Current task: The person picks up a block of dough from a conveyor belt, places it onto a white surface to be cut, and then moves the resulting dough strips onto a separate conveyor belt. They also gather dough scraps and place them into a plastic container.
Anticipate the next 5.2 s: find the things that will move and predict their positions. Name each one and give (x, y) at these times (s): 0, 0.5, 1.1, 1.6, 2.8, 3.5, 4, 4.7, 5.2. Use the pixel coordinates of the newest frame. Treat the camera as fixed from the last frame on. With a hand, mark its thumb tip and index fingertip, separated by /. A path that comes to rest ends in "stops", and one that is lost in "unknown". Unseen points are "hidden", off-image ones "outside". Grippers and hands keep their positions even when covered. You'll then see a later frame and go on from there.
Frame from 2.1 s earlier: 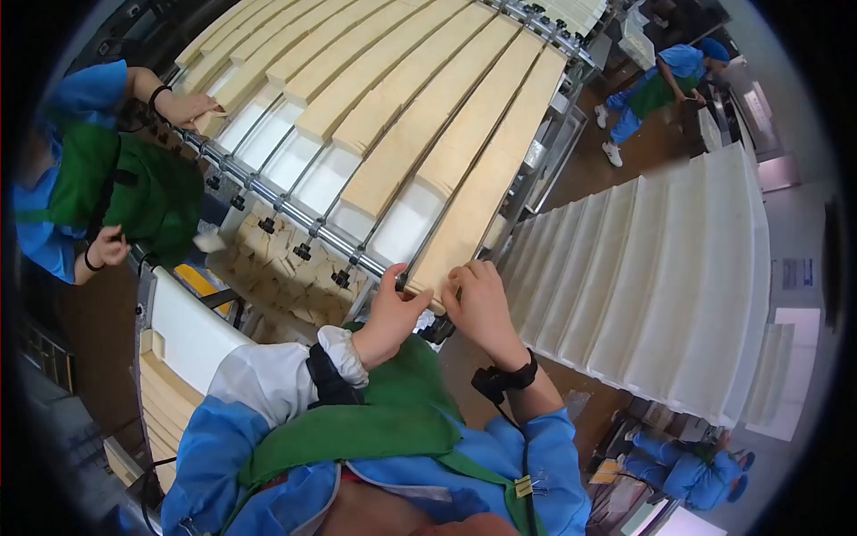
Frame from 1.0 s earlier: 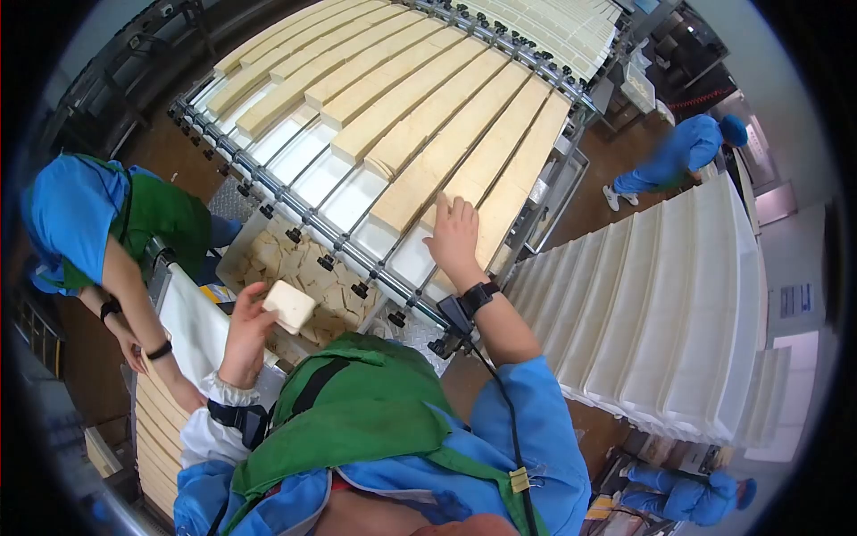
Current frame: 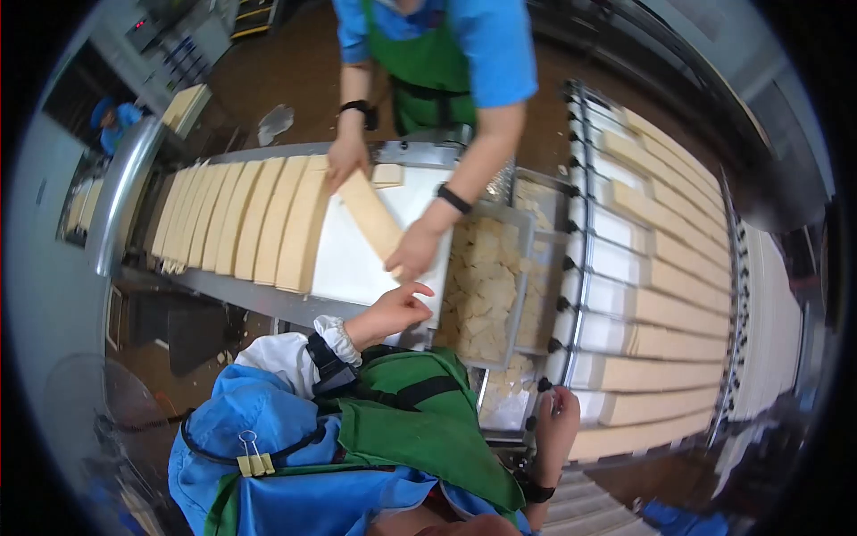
long dough strip: (303, 225) (285, 212) (283, 219) (358, 240) (607, 250) (629, 261) (647, 274) stops
square dough scrap: hidden hidden hidden hidden hidden (566, 230) (514, 238) hidden hidden
short dough block: hidden hidden hidden hidden hidden (598, 237) (632, 296) (633, 303) hidden
left hand: (427, 315)/(431, 297) (299, 288)/(277, 268) (290, 283)/(283, 263) (317, 288)/(312, 251) (603, 247)/(602, 200) (568, 233)/(572, 226) (490, 224)/(481, 210) (433, 273)/(433, 258) (296, 291)/(275, 274)
right hand: (543, 398)/(553, 391) (306, 199)/(312, 177) (295, 178)/(308, 159) (394, 229)/(440, 211) (631, 256)/(656, 254) (589, 242)/(618, 237) (617, 300)/(648, 289) (606, 289)/(643, 286) (330, 212)/(335, 185)

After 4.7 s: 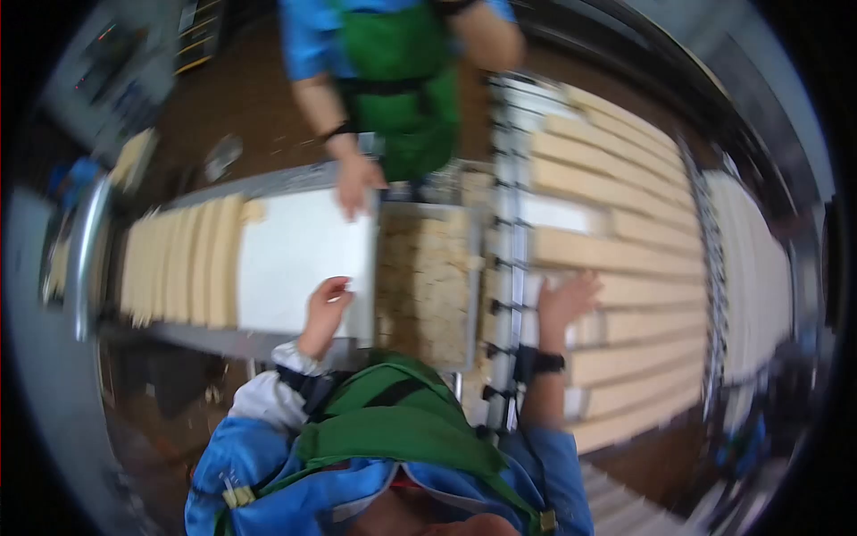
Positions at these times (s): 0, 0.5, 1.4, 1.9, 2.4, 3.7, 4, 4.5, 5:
long dough strip: (224, 260) (228, 263) (261, 270) (284, 289) (422, 318) (544, 335) (559, 335) (579, 336) (620, 336)
short dough block: hidden hidden hidden hidden hidden hidden hidden (532, 331) (564, 285)
left hand: (348, 295)/(347, 280) (237, 329)/(218, 316) (223, 321)/(219, 295) (246, 314)/(244, 280) (351, 337)/(356, 294) (513, 361)/(512, 309) (510, 333)/(507, 297) (492, 326)/(502, 301) (396, 283)/(389, 260)
right hand: (545, 279)/(588, 270) (250, 250)/(249, 223) (263, 217)/(282, 200) (314, 303)/(315, 259) (487, 341)/(506, 303) (588, 316)/(610, 325) (545, 347)/(560, 347) (514, 339)/(562, 323) (549, 292)/(592, 278)

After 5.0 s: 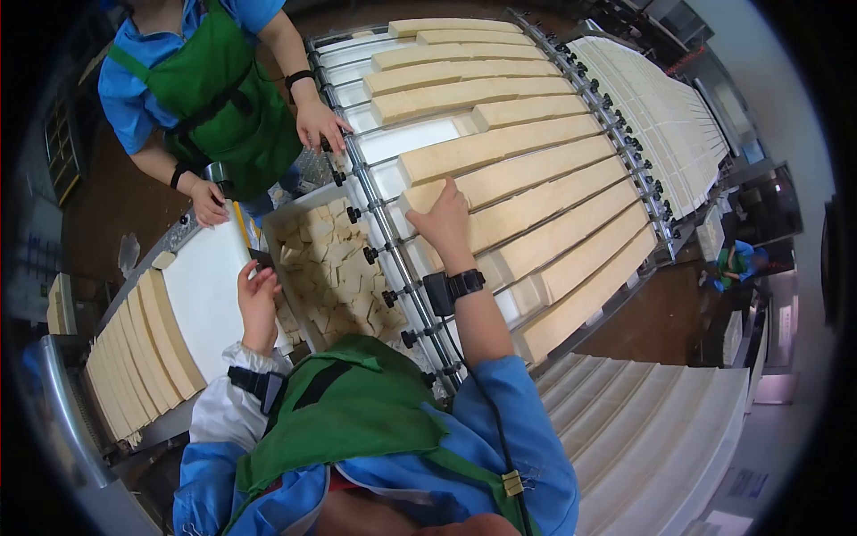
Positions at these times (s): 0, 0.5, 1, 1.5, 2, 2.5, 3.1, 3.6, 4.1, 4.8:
long dough strip: (172, 343) (172, 343) (172, 343) (201, 329) (205, 330) (218, 318) (247, 323) (449, 360) (456, 343) (499, 320)
left hand: (269, 278)/(257, 261) (243, 307)/(239, 295) (210, 389)/(198, 386) (191, 389)/(176, 384) (184, 394)/(173, 383) (184, 389)/(169, 367) (202, 364)/(185, 336) (380, 429)/(386, 381) (410, 412)/(414, 370) (443, 364)/(433, 337)
right hand: (412, 213)/(451, 178) (443, 201)/(468, 182) (245, 296)/(230, 275) (145, 329)/(139, 308) (136, 309)/(133, 289) (166, 282)/(177, 257) (253, 316)/(240, 292) (507, 350)/(501, 311) (507, 288)/(531, 298) (462, 367)/(476, 362)

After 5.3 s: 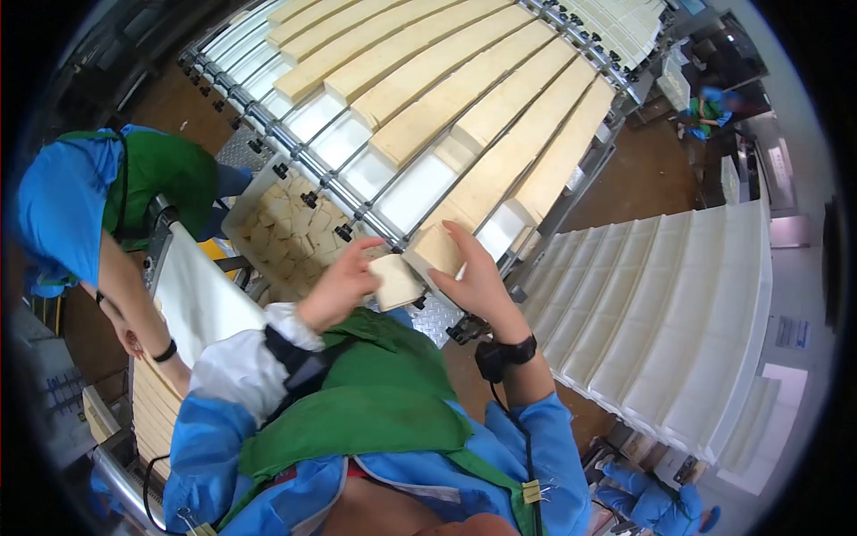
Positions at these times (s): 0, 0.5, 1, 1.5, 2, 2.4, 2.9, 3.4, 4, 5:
long dough strip: (166, 407) (166, 407) (166, 407) (166, 407) (185, 361) (193, 360) (196, 340) (215, 331) (348, 234) (420, 171)
square dough scrap: (395, 281) (296, 283) hidden hidden hidden hidden hidden hidden hidden hidden
short dough block: (439, 249) (515, 219) (517, 227) hidden hidden hidden hidden hidden hidden hidden
left hand: (379, 283)/(384, 243) (284, 285)/(280, 247) (266, 289)/(248, 262) (236, 327)/(222, 314) (228, 393)/(213, 398) (229, 389)/(221, 385) (233, 372)/(214, 364) (227, 371)/(204, 358) (330, 304)/(313, 263) (386, 227)/(362, 198)
right hand: (436, 271)/(451, 225) (504, 240)/(526, 202) (458, 249)/(462, 238) (377, 252)/(383, 229) (173, 348)/(161, 337) (171, 341)/(160, 325) (179, 300)/(175, 273) (242, 298)/(220, 284) (425, 191)/(396, 160) (425, 167)/(444, 157)

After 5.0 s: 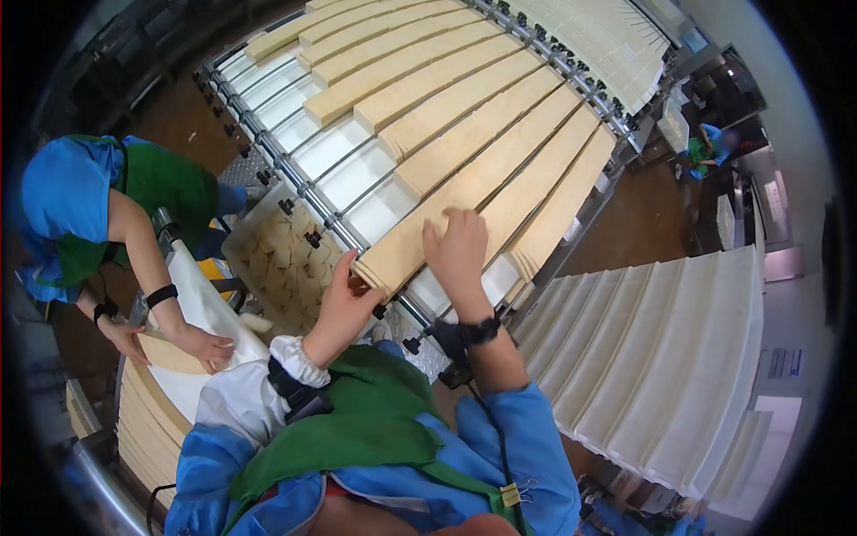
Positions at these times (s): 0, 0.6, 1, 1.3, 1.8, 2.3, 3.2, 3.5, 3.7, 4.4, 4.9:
long dough strip: (422, 232) (434, 218) (461, 182) stops
long dough strip: (162, 405) (162, 405) (162, 405) (162, 405) (162, 405) (173, 395) (172, 402) (181, 382) (192, 369) (269, 226) (298, 160)
square dough scrap: hidden (358, 282) (292, 292) hidden hidden hidden hidden hidden hidden hidden hidden
short dough block: hidden (380, 264) (379, 196) (383, 194) hidden hidden hidden hidden hidden hidden hidden
left hand: (382, 290)/(358, 254) (362, 295)/(346, 255) (287, 308)/(260, 274) (258, 312)/(232, 285) (207, 388)/(195, 381) (208, 444)/(194, 444) (191, 440)/(189, 431) (198, 433)/(181, 416) (201, 429)/(176, 407) (233, 290)/(207, 262) (250, 208)/(227, 172)
right hand: (427, 226)/(447, 215) (377, 285)/(395, 238) (376, 215)/(394, 167) (374, 206)/(397, 164) (278, 231)/(275, 186) (139, 372)/(129, 339) (134, 378)/(124, 355) (151, 340)/(149, 308) (198, 344)/(172, 299) (328, 182)/(301, 151) (346, 114)/(361, 106)

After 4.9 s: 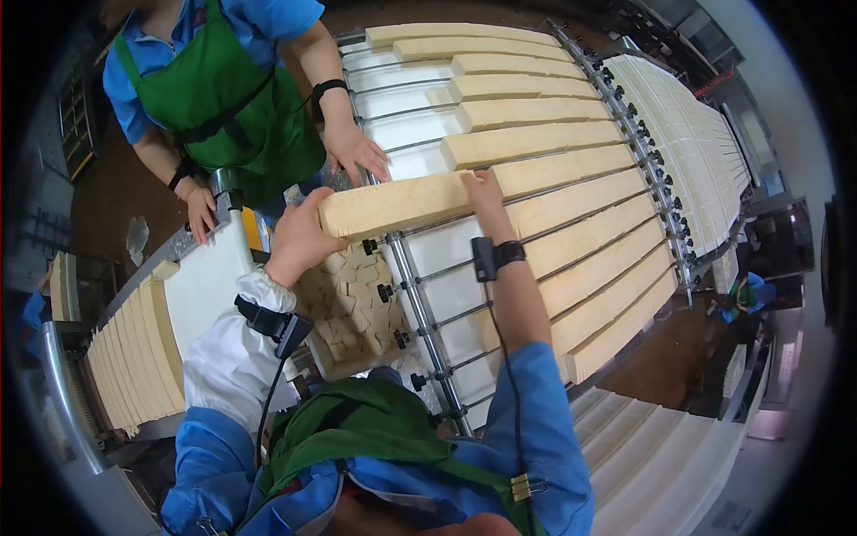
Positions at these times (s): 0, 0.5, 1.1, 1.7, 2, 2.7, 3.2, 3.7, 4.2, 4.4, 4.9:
long dough strip: (399, 204) (421, 201) (427, 200) (461, 199) stops
long dough strip: (153, 355) (153, 355) (153, 355) (153, 355) (153, 355) (180, 334) (189, 342) (210, 333) (238, 338) (284, 333) (482, 442)
short dough block: hidden hidden (360, 206) (470, 228) (491, 224) hidden hidden hidden hidden hidden hidden
left hand: (340, 243)/(328, 192) (373, 212)/(339, 179) (333, 221)/(337, 207) (288, 311)/(277, 291) (273, 335)/(262, 315) (193, 402)/(173, 397) (189, 404)/(175, 389) (191, 399)/(175, 374) (204, 386)/(187, 357) (228, 381)/(211, 346) (432, 501)/(441, 461)
right hand: (461, 176)/(475, 170) (426, 202)/(447, 193) (348, 223)/(393, 178) (450, 242)/(498, 212) (475, 231)/(525, 217) (162, 339)/(151, 317) (143, 319)/(140, 293) (171, 292)/(181, 259) (238, 335)/(224, 311) (298, 351)/(289, 321) (537, 429)/(538, 398)

